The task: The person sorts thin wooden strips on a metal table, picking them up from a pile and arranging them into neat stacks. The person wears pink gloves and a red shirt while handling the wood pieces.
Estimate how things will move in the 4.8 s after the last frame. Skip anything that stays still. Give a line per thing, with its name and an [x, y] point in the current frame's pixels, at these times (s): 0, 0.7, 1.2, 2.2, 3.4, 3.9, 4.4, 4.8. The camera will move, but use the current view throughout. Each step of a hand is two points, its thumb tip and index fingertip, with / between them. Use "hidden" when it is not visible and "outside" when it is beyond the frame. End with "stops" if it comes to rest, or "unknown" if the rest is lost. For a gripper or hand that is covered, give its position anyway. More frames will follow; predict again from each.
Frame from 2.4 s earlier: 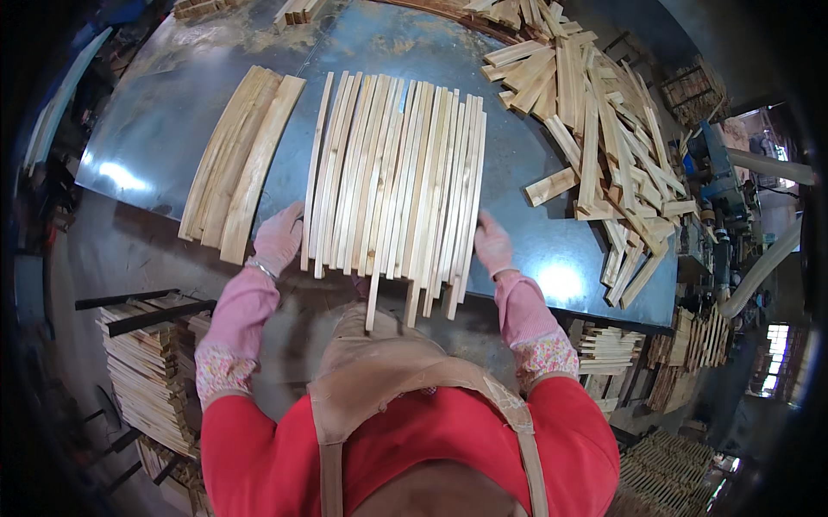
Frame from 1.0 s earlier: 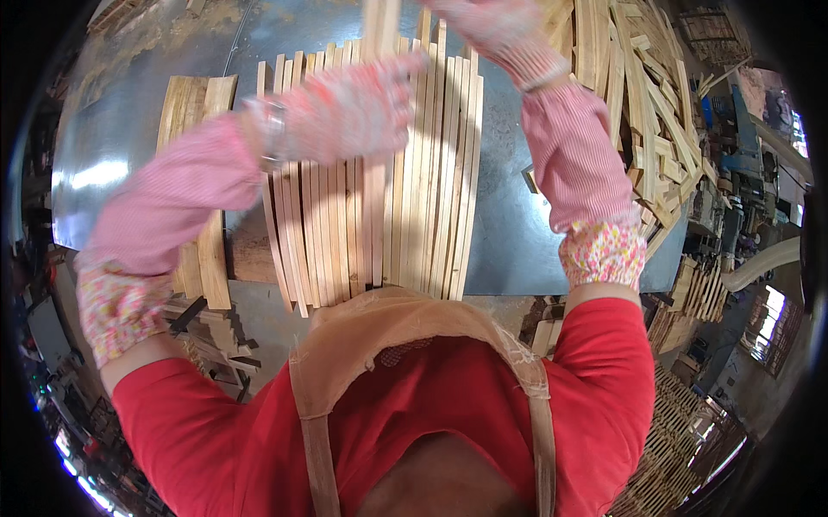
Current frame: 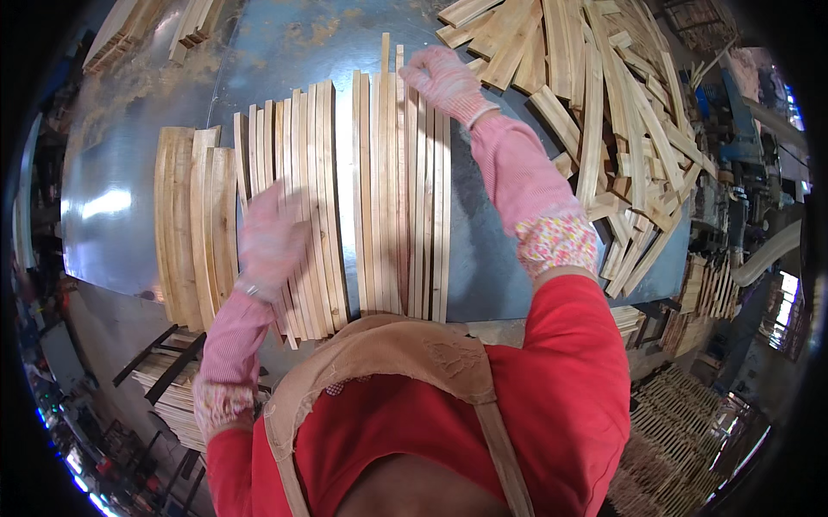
bundle of pale wooden strips: [347, 200] [345, 198] [340, 203] [337, 213] [335, 198] [246, 223] [232, 218] [232, 218]
small stack of yellowish wooden strips: [194, 226] [194, 226] [194, 226] [162, 225] [139, 226] stops
wooden strip: [358, 194] [358, 194] [299, 184] [175, 233] [159, 244] hidden hidden hidden
wooden strip: hidden hidden hidden [465, 172] [485, 4] stops
wooden strip: hidden hidden hidden hidden hidden hidden [463, 34] [359, 122]
left hand: [298, 225]/[294, 203] [353, 231]/[360, 212] [265, 203]/[261, 185] [182, 251]/[161, 241] [237, 246]/[223, 228] [192, 241]/[176, 233] [402, 57]/[394, 59] [362, 164]/[344, 156]
right hand: [401, 76]/[410, 67] [419, 78]/[426, 66] [406, 81]/[416, 55] [422, 193]/[423, 187] [373, 192]/[391, 183] [319, 185]/[341, 162] [431, 69]/[439, 66] [427, 3]/outside

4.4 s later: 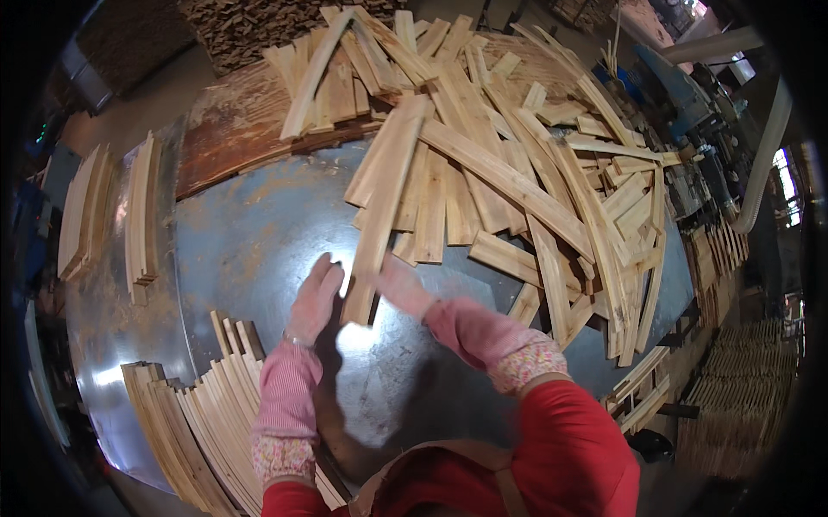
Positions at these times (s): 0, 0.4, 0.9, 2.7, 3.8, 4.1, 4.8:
wooden strip: [386, 207] [326, 340] [282, 379] hidden hidden hidden hidden
wooden strip: hidden hidden [352, 334] [312, 422] hidden hidden hidden
wooden strip: hidden hidden hidden hidden [353, 389] [363, 407] [336, 433]
pair of wooden strips: hidden hidden [538, 179] [555, 247] [480, 354] [440, 403] [353, 433]
left hand: [335, 275]/[330, 268] [345, 382]/[326, 378] [322, 444]/[296, 428] [375, 446]/[347, 434] [406, 455]/[377, 448] [410, 461]/[388, 443] [415, 477]/[373, 464]
right hand: [368, 265]/[376, 250] [338, 183]/[332, 157] [353, 229]/[347, 199] [553, 262]/[558, 229] [485, 329]/[470, 330] [445, 366]/[429, 373] [369, 439]/[366, 427]

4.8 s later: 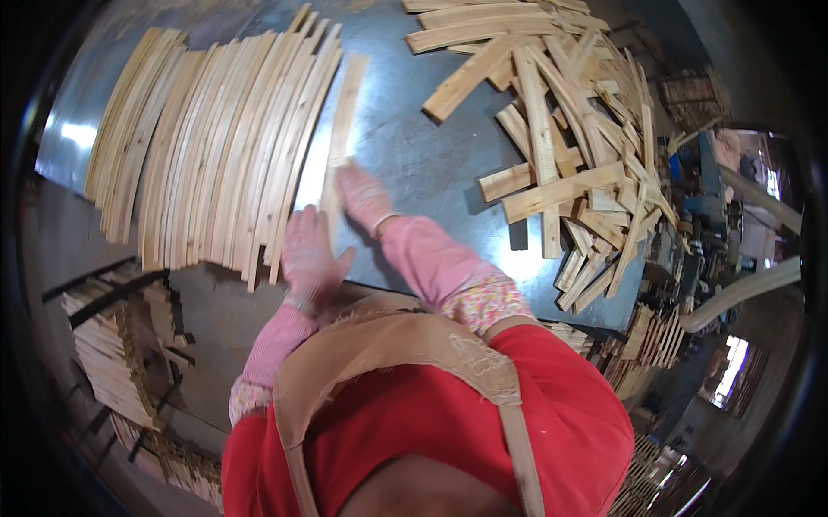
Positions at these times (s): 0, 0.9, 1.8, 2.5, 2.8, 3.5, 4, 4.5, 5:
wooden strip: [564, 191] [561, 204] [427, 116] [441, 113] [404, 129] [362, 123] [346, 136] hidden hidden
wooden strip: [538, 142] [543, 143] [474, 71] [454, 101] [430, 112] [402, 65] stops
pair of wooden strips: hidden hidden hidden hidden hidden [525, 118] [503, 102] [417, 131] [359, 133]
left hand: [348, 253]/[318, 214] [471, 226]/[486, 194] [376, 215]/[359, 210] [423, 221]/[414, 195] [364, 223]/[371, 209] [357, 228]/[346, 193] [406, 151]/[376, 122] [407, 179]/[381, 162] [353, 224]/[348, 193]
right hand: [335, 183]/[336, 177] [521, 243]/[550, 231] [422, 184]/[412, 182] [439, 141]/[433, 145] [412, 145]/[408, 144] [416, 128]/[436, 108] [501, 121]/[514, 90] [415, 104]/[421, 119] [504, 78]/[508, 59]

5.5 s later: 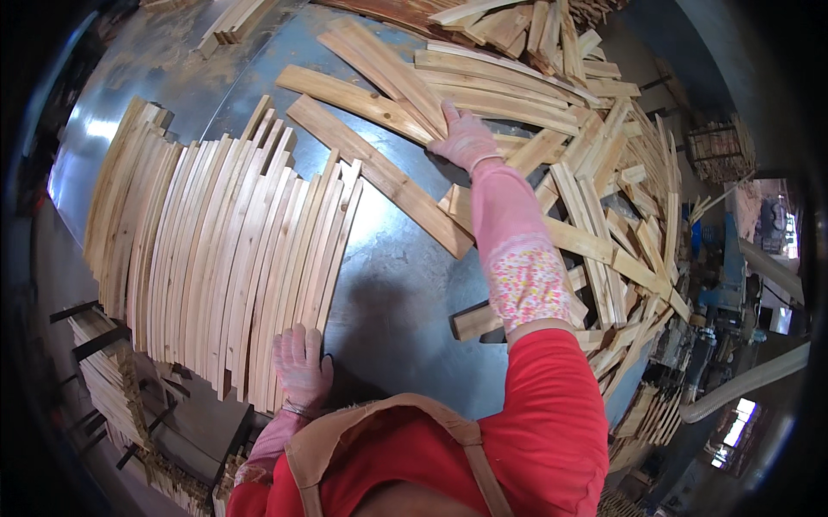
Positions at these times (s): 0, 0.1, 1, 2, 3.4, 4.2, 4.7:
pair of wooden strips: [386, 80] [391, 75] [339, 270] [348, 272] hidden hidden hidden
wooden strip: hidden hidden [494, 279] [391, 271] [351, 279] hidden hidden
yellowish wooden strip: [360, 101] [360, 101] [360, 101] [360, 101] [360, 101] [372, 93] [226, 235]
left hand: [325, 363]/[315, 332] [327, 365]/[317, 333] [337, 353]/[311, 316] [353, 359]/[317, 319] [351, 360]/[315, 324] [354, 362]/[319, 326] [209, 277]/[187, 248]
right hand: [436, 141]/[452, 105] [432, 146]/[445, 108] [469, 290]/[501, 284] [385, 292]/[391, 278] [468, 196]/[482, 186] [439, 154]/[453, 124] [404, 208]/[428, 153]

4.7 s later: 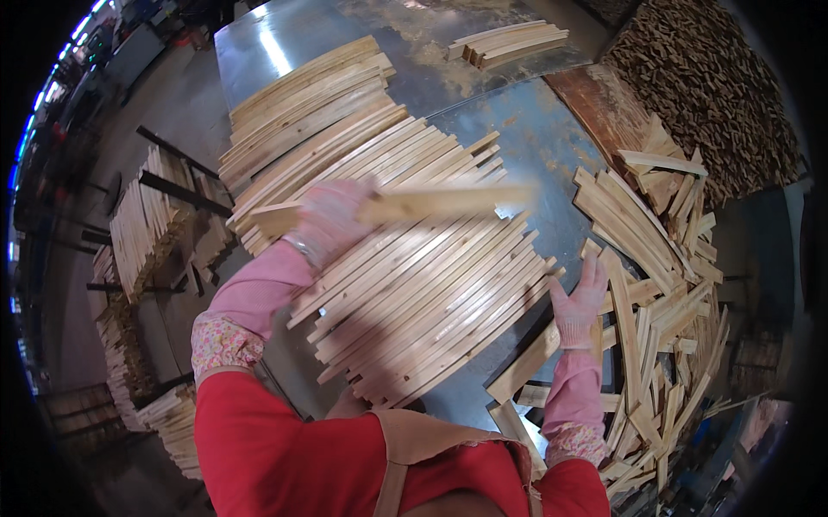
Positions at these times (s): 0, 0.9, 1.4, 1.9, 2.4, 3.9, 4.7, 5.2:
small stack of yellowish wooden strips: [304, 106] [320, 80] [295, 96] stops
yellowish wooden strip: [395, 207] [315, 95] hidden hidden hidden hidden hidden hidden
broad wooden strip: hidden [594, 369] [596, 374] [632, 370] [551, 354] [535, 359] [520, 371] [472, 355]
wooden strip: hidden hidden hidden hidden [571, 400] [571, 400] [568, 379] [483, 358]
left hand: [373, 227]/[369, 191] [281, 106]/[271, 88] [466, 318]/[455, 283] [562, 393]/[561, 376] [537, 362]/[528, 350] [457, 412]/[467, 389] [469, 411]/[463, 395] [438, 396]/[438, 381]
right hand: [551, 280]/[589, 253] [470, 352]/[491, 347] [576, 362]/[600, 353] [622, 353]/[613, 328] [624, 344]/[642, 331] [610, 352]/[632, 338] [568, 392]/[587, 367] [505, 338]/[506, 340]

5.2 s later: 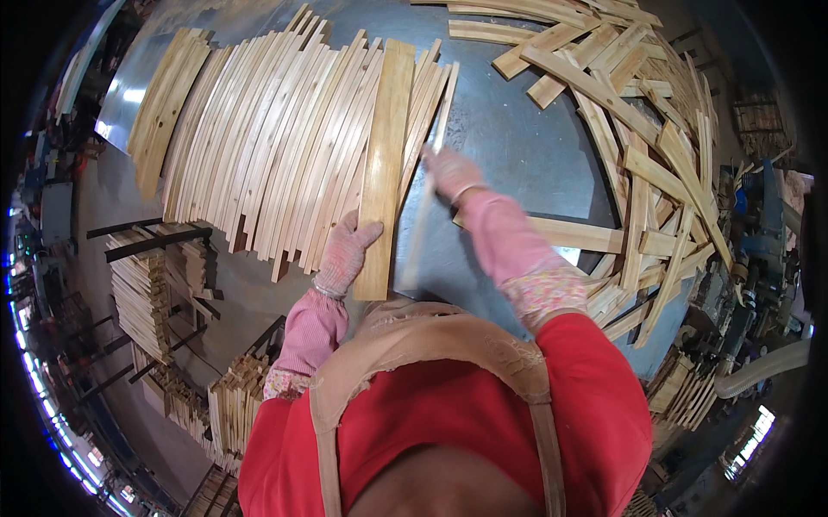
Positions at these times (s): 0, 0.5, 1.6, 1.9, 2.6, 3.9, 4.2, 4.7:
wide bundle of pale wooden strips: [343, 149] [343, 149] [398, 162] [405, 158] [382, 129] [345, 153] [331, 159] [331, 159]
broad wooden strip: [384, 168] [251, 158] [231, 138] [231, 138] [231, 138] [242, 114] [217, 137] [217, 137]
left hand: [379, 228]/[378, 216] [240, 202]/[232, 193] [333, 157]/[310, 142] [337, 138]/[333, 130] [225, 78]/[284, 72] [227, 181]/[209, 160] [278, 200]/[261, 176] [246, 185]/[239, 166]
right hand: [429, 146]/[442, 153] [489, 254]/[500, 221] [483, 117]/[488, 112] [483, 131]/[481, 133] [549, 131]/[562, 111] [393, 79]/[403, 64] [359, 53]/[379, 41] [445, 75]/[468, 62]

